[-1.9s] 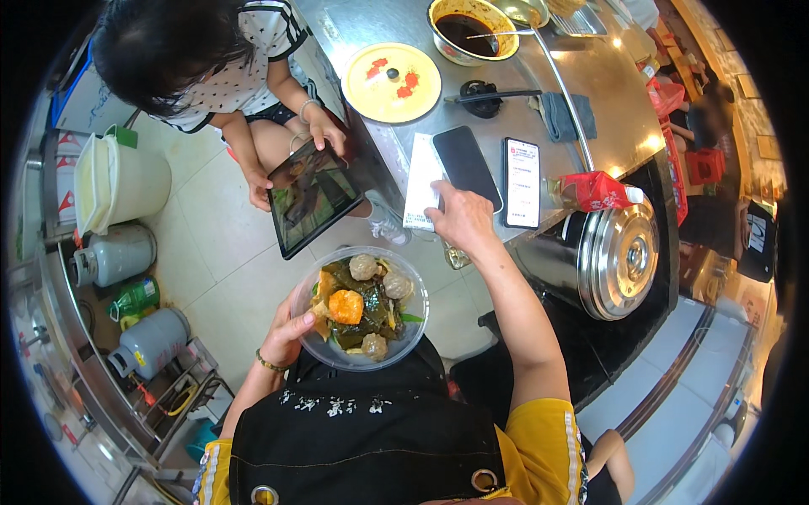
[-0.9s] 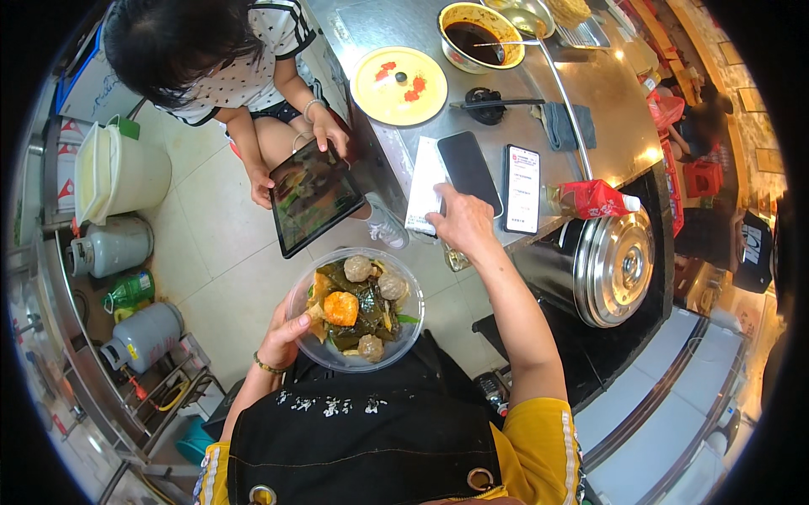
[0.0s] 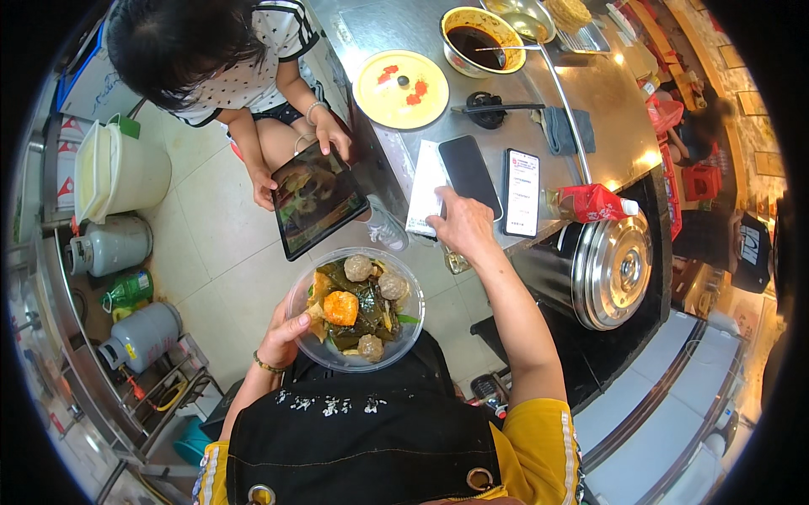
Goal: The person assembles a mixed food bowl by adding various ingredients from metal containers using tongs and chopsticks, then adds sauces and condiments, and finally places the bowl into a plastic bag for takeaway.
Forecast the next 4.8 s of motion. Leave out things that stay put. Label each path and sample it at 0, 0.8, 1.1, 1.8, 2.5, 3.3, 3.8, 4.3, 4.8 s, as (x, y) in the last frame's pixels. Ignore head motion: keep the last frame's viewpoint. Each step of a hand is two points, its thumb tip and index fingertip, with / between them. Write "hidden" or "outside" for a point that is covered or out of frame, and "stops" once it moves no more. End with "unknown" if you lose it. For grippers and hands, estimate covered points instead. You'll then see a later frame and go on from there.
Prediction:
clear plastic bowl of food: hidden (355, 307) (333, 311) (160, 231) (88, 136) outside outside outside outside
right hand: (432, 221)/(440, 194) (432, 218)/(442, 188) (431, 228)/(441, 201) (278, 309)/(282, 288) (115, 194)/(121, 186) outside outside outside outside

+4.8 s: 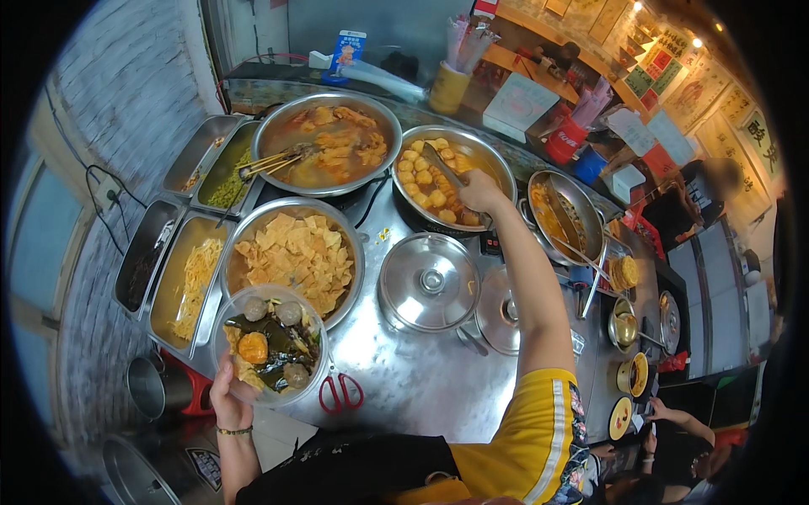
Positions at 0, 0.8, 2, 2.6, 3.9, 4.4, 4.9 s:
clear plastic bowl of food: (269, 345) (313, 334) (334, 312) (348, 300) (386, 199) (340, 215) (287, 247)
metal tongs: (451, 175) (452, 166) (453, 159) (483, 162) (530, 79) (435, 205) (321, 269)
strip of kelp: hidden hidden hidden (440, 152) (442, 90) (365, 201) (284, 243)
left hand: (226, 366)/(240, 337) (266, 346)/(274, 321) (290, 316)/(293, 298) (304, 302)/(308, 283) (355, 190)/(365, 204) (300, 223)/(315, 221) (245, 258)/(264, 249)
right hand: (465, 194)/(466, 190) (461, 185)/(463, 177) (470, 171)/(470, 175) (505, 190)/(498, 187) (577, 148)/(559, 118) (490, 240)/(469, 214) (396, 295)/(382, 259)

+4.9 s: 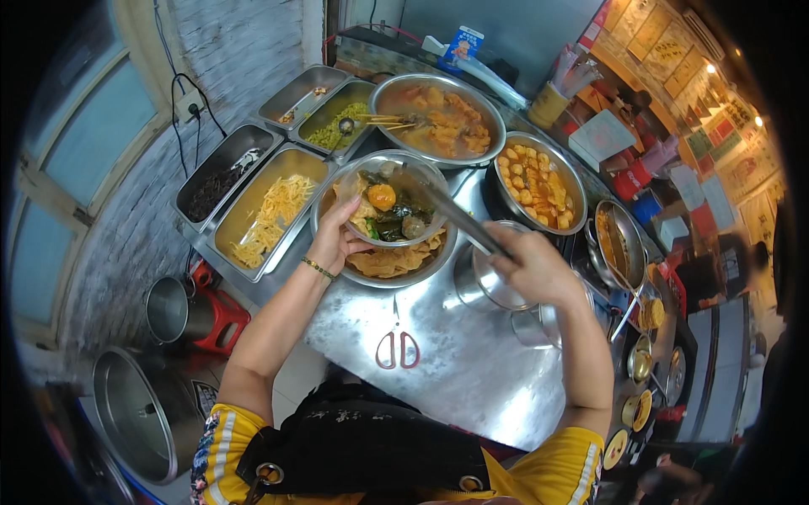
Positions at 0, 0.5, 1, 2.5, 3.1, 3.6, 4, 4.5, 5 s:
clear plastic bowl of food: (393, 198) (317, 218) (376, 312) outside outside outside (635, 487) (643, 468) (643, 457)
metal tongs: (458, 215) (413, 249) (429, 249) hidden hidden hidden hidden hidden hidden
white printed receipt: hidden hidden hidden (678, 482) (678, 482) (678, 482) (678, 482) (693, 454) (692, 444)
left hand: (354, 195)/(365, 195) (274, 219)/(291, 214) (329, 298)/(355, 289) outside outside outside/(625, 497) (633, 489)/(631, 479) (641, 472)/(637, 462) (640, 465)/(633, 456)
right hand: (499, 259)/(490, 227) (422, 277)/(437, 258) (444, 378)/(455, 365) outside outside outside (666, 464)/(662, 457) (682, 431)/(680, 427) (679, 414)/(671, 416)

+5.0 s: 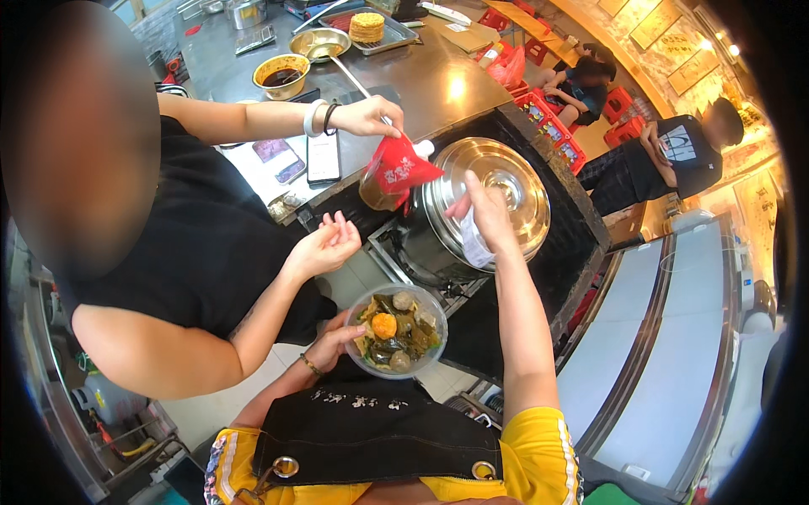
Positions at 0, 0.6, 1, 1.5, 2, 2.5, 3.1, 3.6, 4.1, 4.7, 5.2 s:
clear plastic bowl of food: (396, 331) (389, 308) (457, 300) (588, 330) (615, 290) (618, 259) (625, 216) (624, 190) (631, 178) (645, 183) (650, 198)
red spouted drink pouch: (394, 172) (419, 181) (613, 254) (649, 329) (638, 302) (623, 280) (633, 236) (633, 207) (648, 200) (659, 199) (662, 195)
white printed receipt: (475, 240) (499, 207) (705, 321) (689, 356) (676, 316) (657, 283) (663, 238) (661, 203) (672, 194) (676, 190) (678, 192)
left hand: (361, 329)/(368, 308) (352, 306)/(365, 285) (425, 290)/(429, 273) (576, 320)/(566, 310) (608, 282)/(595, 277) (611, 253)/(598, 246) (620, 209)/(608, 207) (619, 184)/(609, 183) (626, 169)/(620, 172) (642, 171)/(637, 177) (648, 189)/(643, 193)
right hand: (459, 181)/(451, 203) (442, 173)/(456, 175) (638, 258)/(638, 261) (661, 321)/(662, 327) (650, 299)/(649, 306) (633, 275)/(633, 283) (640, 233)/(639, 241) (638, 206)/(639, 214) (653, 201)/(652, 208) (664, 200)/(662, 206) (664, 196)/(663, 201)

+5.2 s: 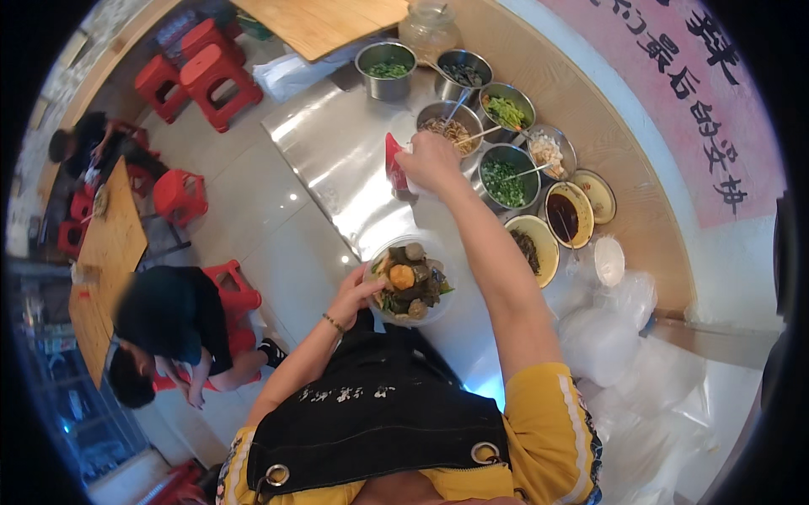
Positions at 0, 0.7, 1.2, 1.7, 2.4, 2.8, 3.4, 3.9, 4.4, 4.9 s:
clear plastic bowl of food: (412, 280) (437, 253) (433, 239) stops
white printed receipt: (477, 277) (479, 230) (471, 244) (471, 282) (453, 266) (437, 232) (400, 203) (335, 173) (346, 165) (338, 176)
pair of wooden chopsticks: (437, 69) (437, 69) (437, 69) (437, 69) (437, 69) (437, 69) (437, 69) (467, 74) (493, 79) (510, 78)
left hand: (382, 280)/(382, 262) (416, 232)/(417, 226) (462, 259)/(475, 272) (472, 256)/(482, 251) (465, 222)/(484, 227) (442, 183)/(464, 185) (398, 161)/(425, 165) (323, 142)/(347, 138) (334, 135)/(355, 133) (325, 145)/(345, 142)
right hand: (405, 158)/(416, 157) (478, 169)/(475, 176) (487, 257)/(493, 237) (464, 304)/(466, 296) (439, 303)/(436, 299) (422, 274)/(420, 271) (507, 143)/(510, 144) (454, 72)/(458, 75) (500, 73)/(497, 74) (524, 72)/(518, 77)

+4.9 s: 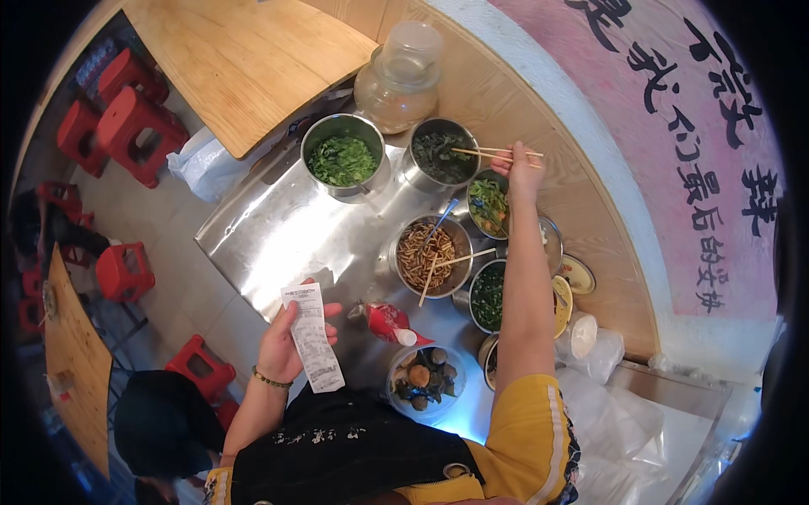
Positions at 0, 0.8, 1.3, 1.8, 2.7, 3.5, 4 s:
white printed receipt: (312, 337) (313, 358) (358, 383) (364, 398) (360, 388) (355, 384) (352, 381)
pair of wooden chopsticks: (497, 154) (551, 182) (465, 396) (483, 410) (475, 404) (507, 353) (504, 348)
clump of dark leafy greens: (445, 154) (493, 157) (418, 387) (419, 398) stops
left hand: (286, 300)/(306, 281) (291, 322)/(315, 298) (339, 345)/(368, 337) (343, 361)/(374, 348) (334, 347)/(367, 329) (326, 343)/(357, 320) (322, 338)/(356, 318)
right hand: (512, 142)/(503, 147) (596, 182)/(578, 177) (477, 383)/(468, 379) (497, 398)/(489, 390) (490, 389)/(480, 384) (557, 342)/(536, 333) (554, 334)/(532, 326)

